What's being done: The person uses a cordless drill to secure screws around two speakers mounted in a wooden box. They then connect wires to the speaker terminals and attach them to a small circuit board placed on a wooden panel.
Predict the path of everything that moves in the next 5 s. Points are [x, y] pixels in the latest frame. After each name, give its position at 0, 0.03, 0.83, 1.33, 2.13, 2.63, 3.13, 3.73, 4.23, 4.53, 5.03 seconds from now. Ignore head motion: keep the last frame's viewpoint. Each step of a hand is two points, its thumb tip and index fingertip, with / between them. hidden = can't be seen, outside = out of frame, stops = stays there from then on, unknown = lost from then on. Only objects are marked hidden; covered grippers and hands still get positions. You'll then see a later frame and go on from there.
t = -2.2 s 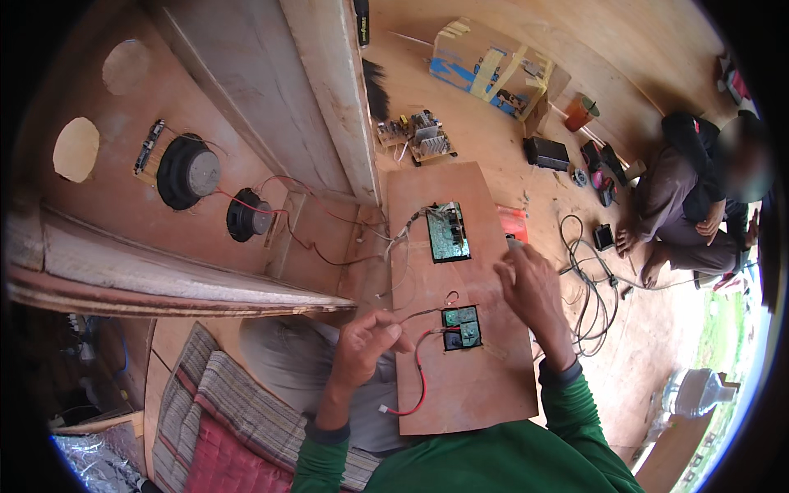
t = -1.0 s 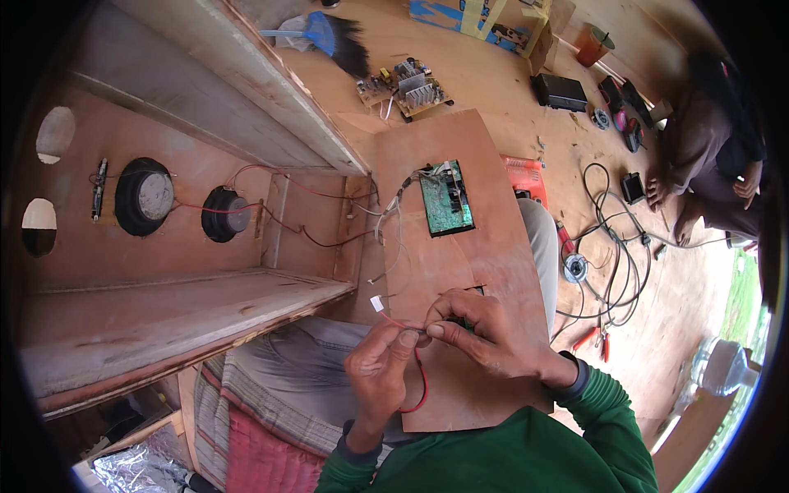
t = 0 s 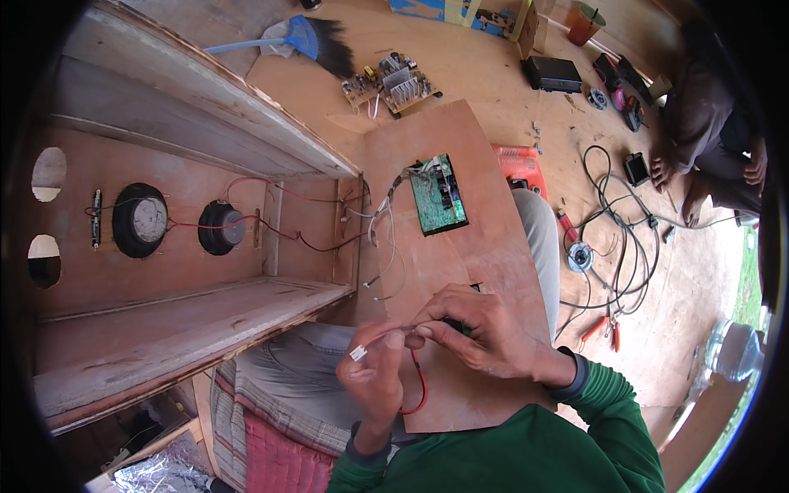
thin red and black wire with white connector: [407, 329] [407, 329] [408, 318] [409, 317] [409, 313] [410, 306] [412, 297] [412, 298] [420, 297] [412, 304] [411, 310]
left hand: [394, 332]/[400, 323] [392, 331]/[399, 323] [389, 314]/[402, 311] [406, 324]/[405, 309] [405, 318]/[412, 313] [404, 310]/[410, 308] [408, 305]/[408, 298] [409, 303]/[407, 301] [408, 303]/[405, 294] [396, 293]/[395, 281] [392, 309]/[390, 297]
right hand: [426, 331]/[419, 326] [426, 332]/[419, 327] [428, 319]/[421, 320] [427, 319]/[424, 321] [427, 321]/[427, 313] [427, 309]/[425, 309] [433, 300]/[427, 306] [429, 309]/[428, 302] [431, 300]/[426, 306] [427, 313]/[424, 309] [428, 317]/[424, 305]

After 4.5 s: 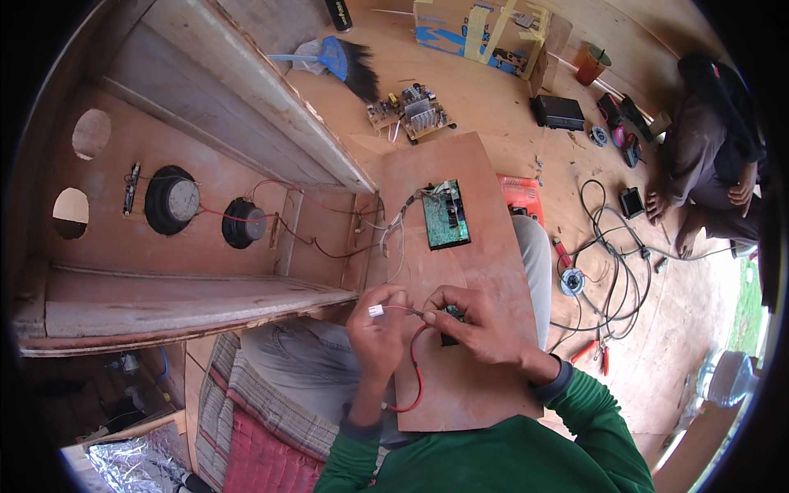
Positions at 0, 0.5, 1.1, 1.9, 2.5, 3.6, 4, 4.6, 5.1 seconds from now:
thin red and black wire with white connector: [415, 311] [415, 314] [421, 316] [435, 321] [461, 298] [473, 292] [480, 302] [490, 319] [483, 319]
left hand: [402, 301]/[401, 290] [397, 313]/[396, 303] [422, 322]/[419, 306] [429, 326]/[412, 301] [461, 306]/[454, 285] [465, 314]/[464, 297] [468, 314]/[470, 301] [478, 326]/[478, 318] [475, 328]/[474, 320]
right hand: [429, 318]/[426, 317] [430, 320]/[427, 309] [430, 319]/[430, 317] [449, 318]/[448, 310] [468, 306]/[474, 299] [535, 294]/[540, 288] [493, 322]/[487, 309] [553, 276]/[558, 276] [544, 314]/[550, 303]

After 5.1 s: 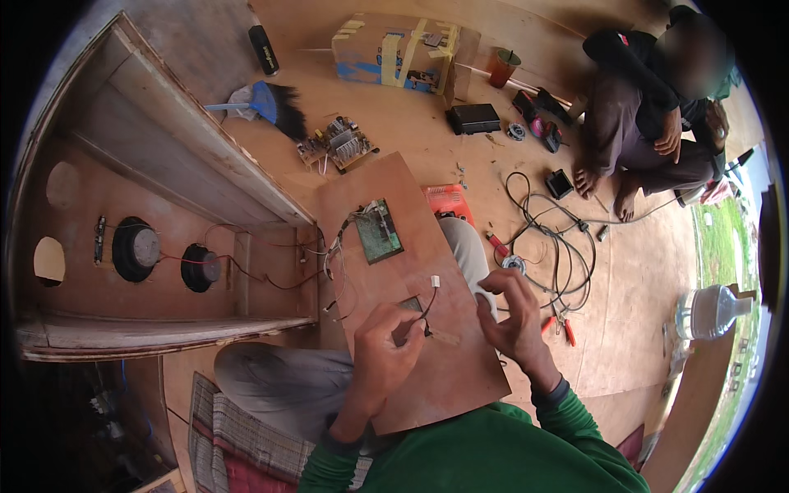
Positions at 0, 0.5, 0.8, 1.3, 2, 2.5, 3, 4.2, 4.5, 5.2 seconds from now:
thin red and black wire with white connector: [425, 313] [435, 319] [443, 320] [437, 312] [442, 313] [440, 327] [419, 364] [414, 359] [412, 351] [410, 337]
left hand: [420, 323]/[418, 316] [429, 328]/[431, 319] [430, 332]/[438, 324] [426, 326]/[430, 317] [429, 328]/[438, 316] [423, 331]/[425, 316] [427, 376]/[424, 368] [422, 372]/[421, 367] [406, 359]/[409, 352] [381, 325]/[395, 323]
right hand: [482, 297]/[483, 285] [450, 328]/[451, 320] [448, 318]/[458, 313] [447, 316]/[451, 305] [453, 319]/[458, 318] [454, 330]/[455, 328] [428, 363]/[429, 363] [422, 359]/[419, 356] [420, 356]/[420, 352] [477, 285]/[470, 297]

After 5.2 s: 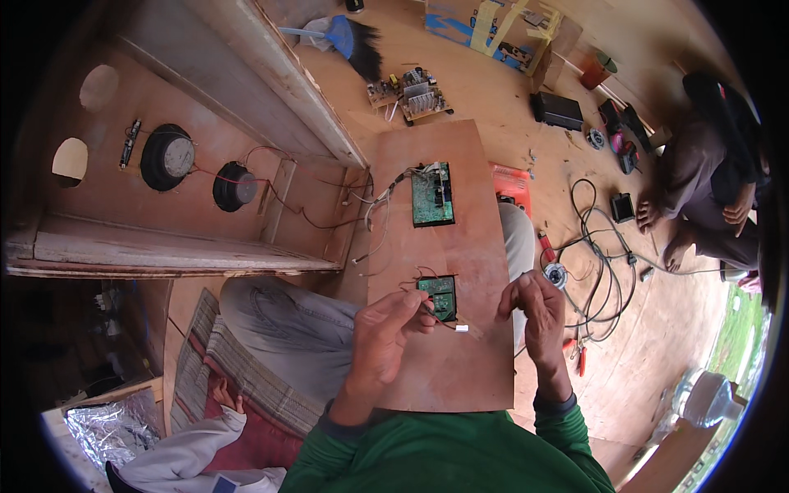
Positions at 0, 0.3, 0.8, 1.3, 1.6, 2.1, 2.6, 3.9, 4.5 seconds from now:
thin red and black wire with white connector: [435, 318] [446, 311] [453, 315] [454, 322] [449, 325] [440, 323] [437, 328] [414, 308] [428, 320]
left hand: [409, 295]/[424, 298] [426, 295]/[432, 295] [429, 305]/[441, 305] [429, 312]/[440, 307] [428, 314]/[439, 308] [425, 317]/[440, 311] [427, 318]/[436, 312] [414, 327]/[408, 299] [427, 329]/[421, 300]
right hand: [520, 285]/[509, 295] [533, 287]/[533, 273] [461, 327]/[461, 320] [458, 331]/[453, 332] [455, 337]/[454, 327] [459, 332]/[452, 320] [448, 340]/[449, 324] [440, 336]/[426, 313] [440, 325]/[430, 311]

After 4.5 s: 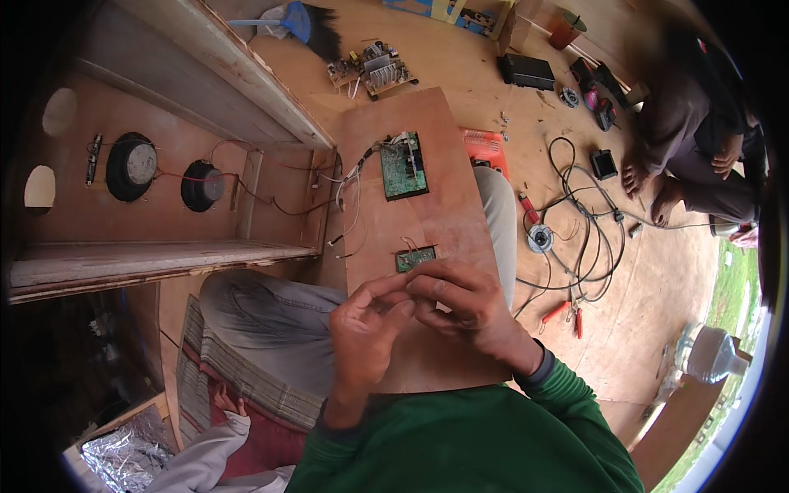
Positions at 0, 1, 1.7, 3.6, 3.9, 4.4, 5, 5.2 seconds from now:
thin red and black wire with white connector: [411, 296] [415, 306] [435, 310] [432, 285] stops
left hand: [410, 305]/[401, 275] [420, 333]/[404, 303] [411, 308]/[421, 289] [415, 294]/[419, 289] [415, 282]/[420, 277] [421, 289]/[427, 279] [416, 281]/[421, 284] [417, 279]/[420, 281]
right hand: [424, 300]/[410, 286] [463, 293]/[459, 278] [450, 320]/[446, 303] [467, 285]/[471, 264] [457, 290]/[453, 269] [448, 290]/[442, 273] [445, 289]/[438, 272] [447, 287]/[447, 260]

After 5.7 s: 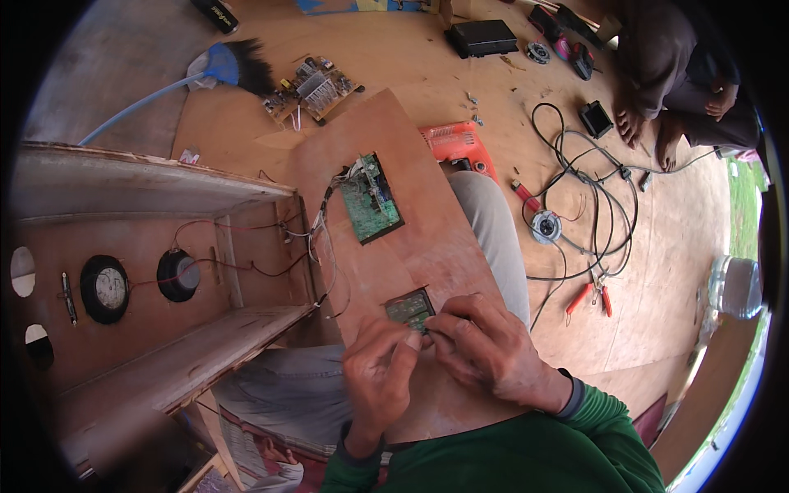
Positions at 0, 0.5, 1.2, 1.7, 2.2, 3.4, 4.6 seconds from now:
thin red and black wire with white connector: [424, 333] [441, 325] [428, 337] [420, 339] [409, 344] [405, 335] [402, 340]
left hand: [415, 338]/[418, 337] [432, 340]/[434, 327] [402, 344]/[394, 331] [412, 348]/[413, 341] [396, 353]/[400, 337] stops
right hand: [441, 350]/[436, 325] [458, 320]/[450, 315] [435, 330]/[434, 332] [427, 342]/[429, 341] [425, 353]/[419, 341] [438, 339]/[438, 328] [418, 351]/[409, 345]

